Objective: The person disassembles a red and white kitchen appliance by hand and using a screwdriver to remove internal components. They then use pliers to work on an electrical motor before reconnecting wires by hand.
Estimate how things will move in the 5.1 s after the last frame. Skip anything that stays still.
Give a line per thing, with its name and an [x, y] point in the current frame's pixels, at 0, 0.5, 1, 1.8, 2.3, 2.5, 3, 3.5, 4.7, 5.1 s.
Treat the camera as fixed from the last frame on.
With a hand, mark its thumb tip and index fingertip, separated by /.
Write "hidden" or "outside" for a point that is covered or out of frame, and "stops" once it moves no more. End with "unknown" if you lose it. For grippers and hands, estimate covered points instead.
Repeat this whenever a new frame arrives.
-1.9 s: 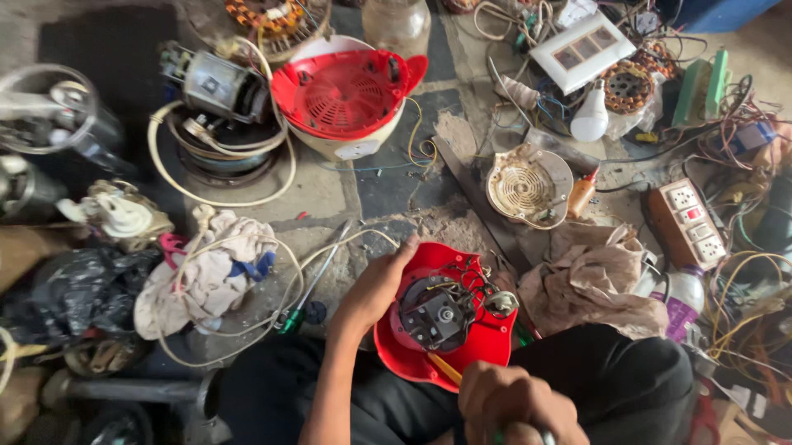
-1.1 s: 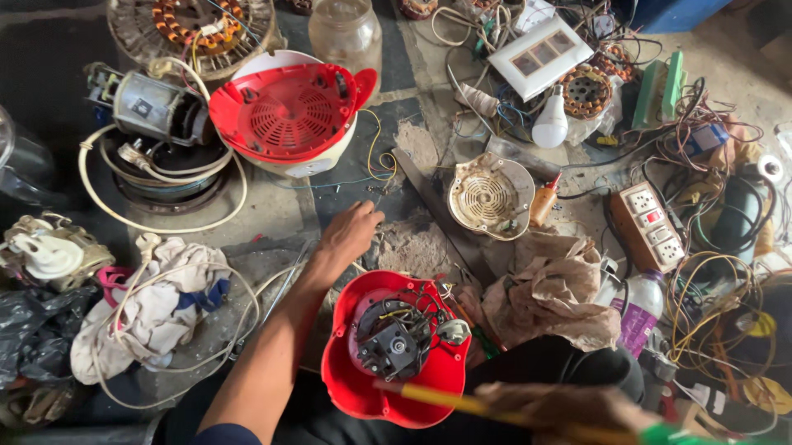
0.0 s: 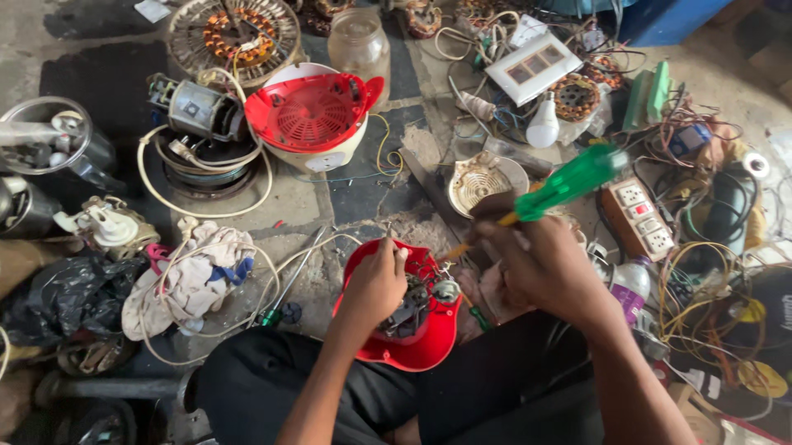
long screwdriver with green handle and yellow shaft: [520, 213] [471, 282] [476, 311] [464, 345] [494, 330] [620, 299] [652, 248] [635, 239] [624, 226] [584, 242]
left hand: [405, 250]/[394, 250] [403, 263]/[398, 268] [398, 254]/[400, 256] [408, 263]/[405, 263] [408, 266]/[408, 255] [405, 253]/[410, 239] [428, 267]/[418, 253] [428, 270]/[421, 259] stops
right hand: [490, 232]/[485, 216] [445, 280]/[454, 274] [450, 300]/[456, 286] [432, 346]/[448, 318] [480, 336]/[473, 319] [620, 293]/[608, 281] [653, 249]/[655, 234] [622, 243]/[626, 225] [589, 239]/[606, 218] [537, 258]/[553, 232]

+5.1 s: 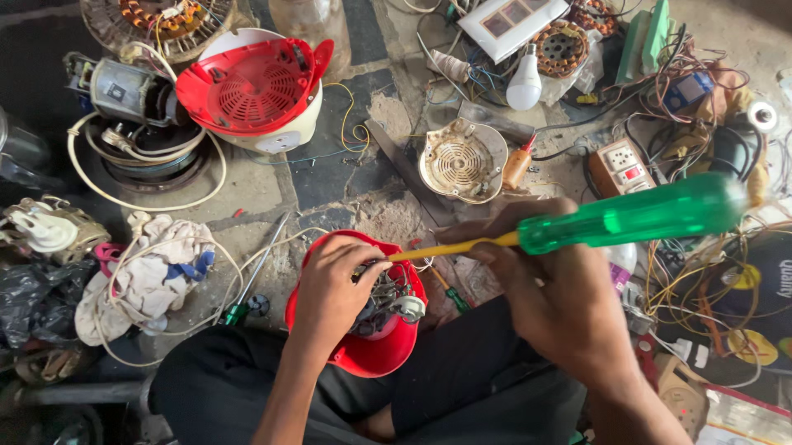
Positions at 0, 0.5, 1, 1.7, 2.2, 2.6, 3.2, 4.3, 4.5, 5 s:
long screwdriver with green handle and yellow shaft: [538, 235] [439, 237] [344, 214] [393, 210] [467, 246] [603, 292] [495, 298] [486, 284] [486, 284] [476, 283]
left hand: [386, 264]/[376, 254] [380, 258]/[367, 247] [369, 259]/[359, 252] [362, 265]/[356, 247] [390, 273]/[392, 265] [386, 284]/[396, 268] [415, 288]/[398, 288] stops
right hand: [488, 254]/[504, 225] [422, 269]/[404, 237] [368, 254]/[370, 217] [403, 243]/[397, 214] [460, 267]/[453, 248] [558, 290]/[575, 268] [474, 297]/[479, 281] [459, 285]/[467, 267] stops

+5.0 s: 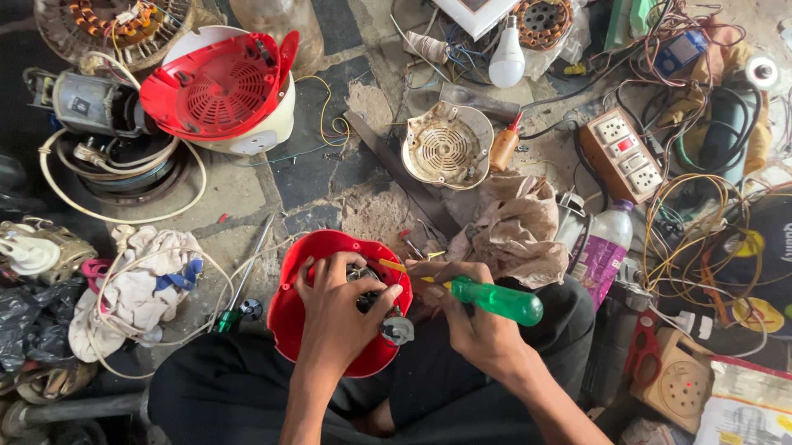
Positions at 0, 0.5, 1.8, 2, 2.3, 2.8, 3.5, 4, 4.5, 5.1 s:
long screwdriver with green handle and yellow shaft: [460, 288] [464, 288] [460, 281] [457, 280] [453, 278] [430, 257] [363, 224] [351, 231] [372, 232] [335, 263]
left hand: [400, 295]/[385, 295] [398, 296]/[386, 293] [399, 295]/[386, 293] [400, 295]/[387, 294] [400, 295]/[387, 294] [401, 294]/[387, 292] [359, 258]/[354, 240] [359, 263]/[365, 248] [364, 272]/[360, 241] [366, 263]/[371, 254]
right hand: [440, 291]/[445, 273] [446, 291]/[449, 274] [440, 286]/[445, 266] [440, 285]/[443, 265] [439, 281]/[441, 260] [418, 269]/[413, 247] [366, 254]/[369, 216] [346, 265]/[328, 229] [352, 260]/[345, 243] [348, 274]/[297, 211]

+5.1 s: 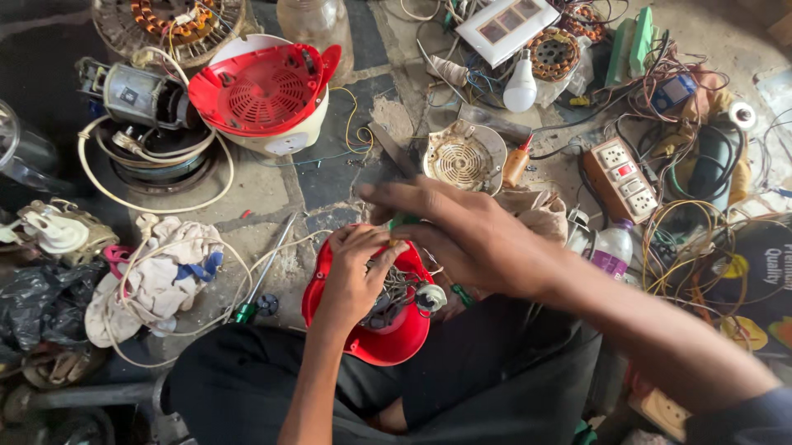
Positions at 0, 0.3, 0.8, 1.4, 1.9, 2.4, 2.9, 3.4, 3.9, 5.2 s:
long screwdriver with green handle and yellow shaft: [400, 230] [399, 227] [411, 226] [405, 227] [410, 230] [399, 239] [390, 237] [383, 232] [381, 234] [407, 226]
left hand: [397, 253]/[401, 246] [397, 253]/[401, 244] [399, 255]/[402, 240] [400, 254]/[401, 242] [401, 254]/[405, 241] [291, 277]/[290, 257] [306, 278]/[319, 273] [305, 278]/[322, 270] [306, 275]/[322, 270] [304, 275]/[330, 268]
right hand: [404, 245]/[378, 179] [404, 232]/[394, 184] [409, 235]/[411, 179] [399, 242]/[402, 186] [398, 238]/[413, 189] [387, 245]/[390, 193] [396, 251]/[389, 189] [385, 240]/[386, 185] [376, 240]/[382, 191] [404, 224]/[425, 214]

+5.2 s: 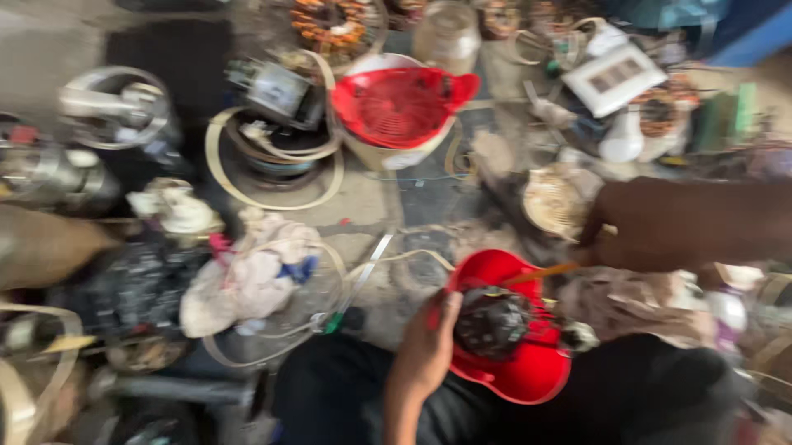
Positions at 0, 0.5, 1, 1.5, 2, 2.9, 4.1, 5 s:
long screwdriver with green handle and yellow shaft: [582, 263] [588, 263] [593, 263] [582, 262] [591, 269] [566, 262] [576, 260] [631, 253]
right hand: [589, 261]/[597, 255] [602, 271]/[599, 259] [619, 280]/[599, 266] [626, 266]/[585, 242] [598, 295]/[592, 271] [643, 298]/[597, 285] [610, 282]/[630, 268] [658, 277]/[637, 287]

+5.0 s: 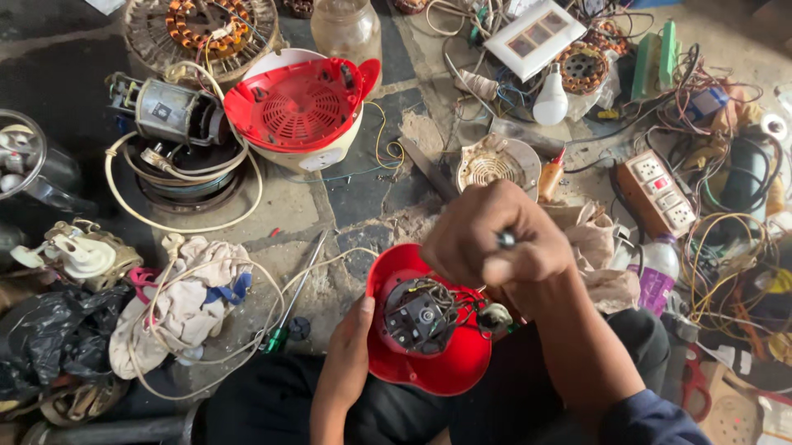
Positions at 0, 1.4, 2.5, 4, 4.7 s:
red appliance housing with motor: [426, 319] [418, 325] [412, 320] [411, 332] [412, 334]
long screwdriver with green handle and yellow shaft: [489, 247] [482, 255] [624, 393] outside [452, 418]
left hand: [366, 300]/[382, 290] [356, 304]/[373, 291] [385, 355]/[340, 301] [445, 397]/[344, 336] [457, 416]/[371, 343]
right hand: [499, 276]/[510, 276] [503, 267]/[510, 280] [766, 333]/[674, 373] outside [522, 417]/outside

